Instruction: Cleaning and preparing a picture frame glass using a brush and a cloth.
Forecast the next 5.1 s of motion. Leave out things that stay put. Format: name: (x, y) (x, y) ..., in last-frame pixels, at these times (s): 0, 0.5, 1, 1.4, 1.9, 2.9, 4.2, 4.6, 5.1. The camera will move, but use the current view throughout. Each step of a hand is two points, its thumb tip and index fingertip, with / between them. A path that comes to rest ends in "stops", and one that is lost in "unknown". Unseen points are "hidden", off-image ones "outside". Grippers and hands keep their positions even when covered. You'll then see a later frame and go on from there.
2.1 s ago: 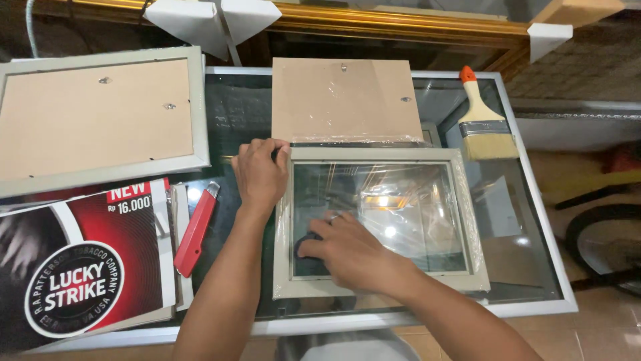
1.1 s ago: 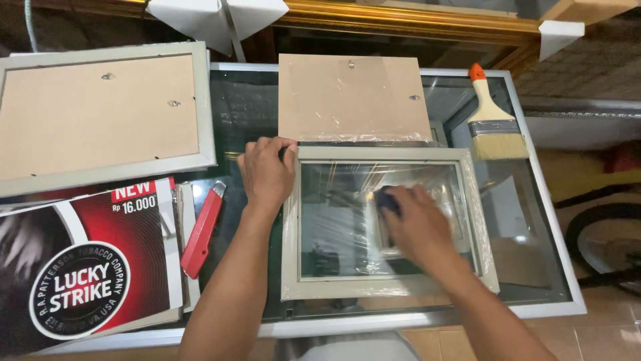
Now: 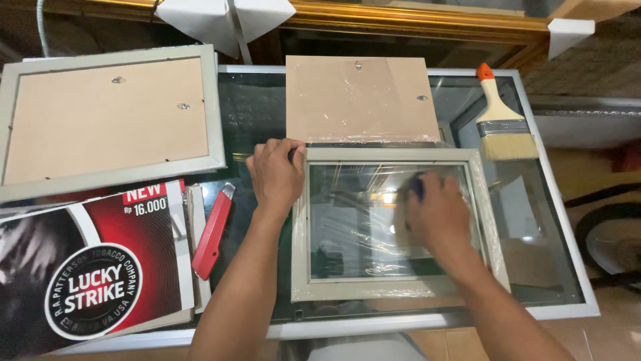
dark blue cloth: (417, 188) (421, 183) (324, 178) (321, 241) (318, 167) (476, 261) (321, 230) (460, 208) (353, 195)
right hand: (413, 196)/(423, 184) (418, 189)/(424, 175) (324, 190)/(325, 171) (326, 255)/(323, 235) (324, 177)/(322, 163) (487, 274)/(467, 261) (324, 242)/(317, 220) (452, 212)/(464, 201) (349, 206)/(355, 189)

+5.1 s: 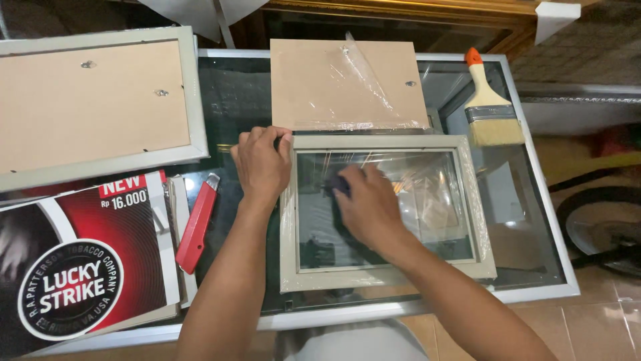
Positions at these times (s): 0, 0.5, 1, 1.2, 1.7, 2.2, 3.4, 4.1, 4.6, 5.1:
dark blue cloth: (340, 185) (362, 171) (436, 174) (434, 168) (302, 174) (332, 243) (333, 182) (329, 156) (443, 157) (345, 209)
left hand: (288, 138)/(288, 138) (288, 138)/(287, 138) (288, 138)/(287, 139) (289, 138)/(288, 139) (290, 138)/(288, 138) (287, 135)/(284, 131) (313, 158)/(337, 157) (328, 163)/(314, 165) (466, 165)/(452, 164) (346, 220)/(339, 194)
right hand: (337, 196)/(343, 178) (360, 178)/(368, 165) (430, 177)/(441, 164) (430, 172)/(442, 162) (309, 184)/(304, 167) (333, 251)/(317, 218) (415, 158)/(426, 131) (453, 136)/(446, 135) (451, 144)/(445, 136) (452, 144)/(446, 136)

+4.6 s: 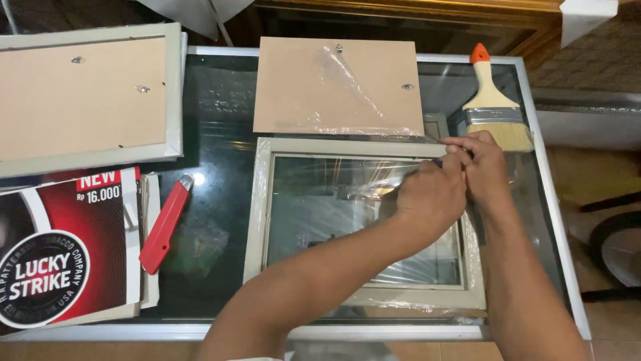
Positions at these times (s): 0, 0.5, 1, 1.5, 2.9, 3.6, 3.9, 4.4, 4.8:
dark blue cloth: (437, 163) (319, 215) (358, 211) (454, 225) (359, 240) (293, 242) (351, 230) (404, 200) (310, 214)
left hand: (462, 173)/(447, 172) (318, 227)/(315, 198) (351, 241)/(359, 205) (441, 252)/(451, 238) (352, 259)/(366, 258) (277, 248)/(293, 256) (343, 250)/(348, 255) (391, 219)/(403, 205) (314, 220)/(297, 199)

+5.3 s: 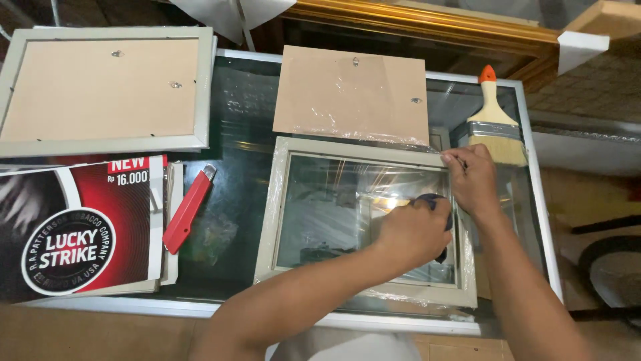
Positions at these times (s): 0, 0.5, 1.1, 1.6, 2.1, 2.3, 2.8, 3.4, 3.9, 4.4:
dark blue cloth: (434, 210) (331, 194) (389, 187) (346, 165) (438, 199) (436, 214) (443, 219) (298, 216) (416, 212) (390, 216)
left hand: (445, 228)/(431, 203) (333, 204)/(321, 183) (394, 206)/(389, 191) (352, 177)/(343, 163) (437, 183)/(435, 181) (435, 207)/(429, 206) (448, 215)/(447, 188) (302, 235)/(288, 216) (423, 235)/(418, 218) (387, 224)/(386, 214)

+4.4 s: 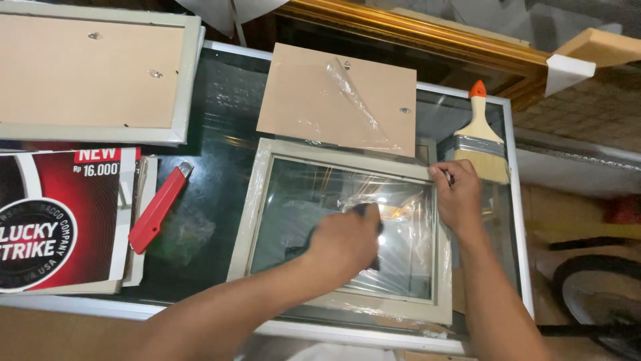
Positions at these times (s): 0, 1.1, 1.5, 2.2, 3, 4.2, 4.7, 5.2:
dark blue cloth: (369, 224) (355, 215) (421, 221) (362, 188) (290, 188) (299, 198) (413, 214) (285, 216)
left hand: (365, 232)/(365, 222) (339, 226)/(340, 217) (421, 240)/(419, 217) (366, 199)/(358, 183) (289, 184)/(275, 164) (303, 198)/(288, 183) (415, 226)/(416, 208) (286, 216)/(276, 196)

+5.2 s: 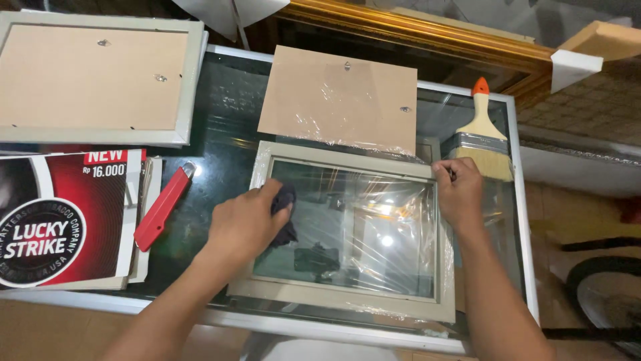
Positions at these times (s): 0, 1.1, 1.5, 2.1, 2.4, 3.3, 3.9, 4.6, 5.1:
dark blue cloth: (283, 214) (288, 221) (437, 234) (325, 227) (432, 254) (437, 234) (423, 234) (375, 212) (343, 179)
left hand: (285, 214)/(275, 195) (294, 238)/(282, 215) (439, 256)/(436, 238) (332, 247)/(320, 226) (432, 278)/(427, 253) (416, 222)/(421, 219) (403, 235)/(417, 221) (351, 223)/(367, 204) (323, 188)/(334, 169)
right hand: (435, 169)/(435, 167) (437, 168)/(437, 168) (436, 167)/(437, 167) (443, 168)/(442, 168) (444, 168)/(443, 169) (443, 184)/(436, 160) (429, 167)/(423, 157) (422, 170)/(419, 159) (422, 170)/(420, 158)

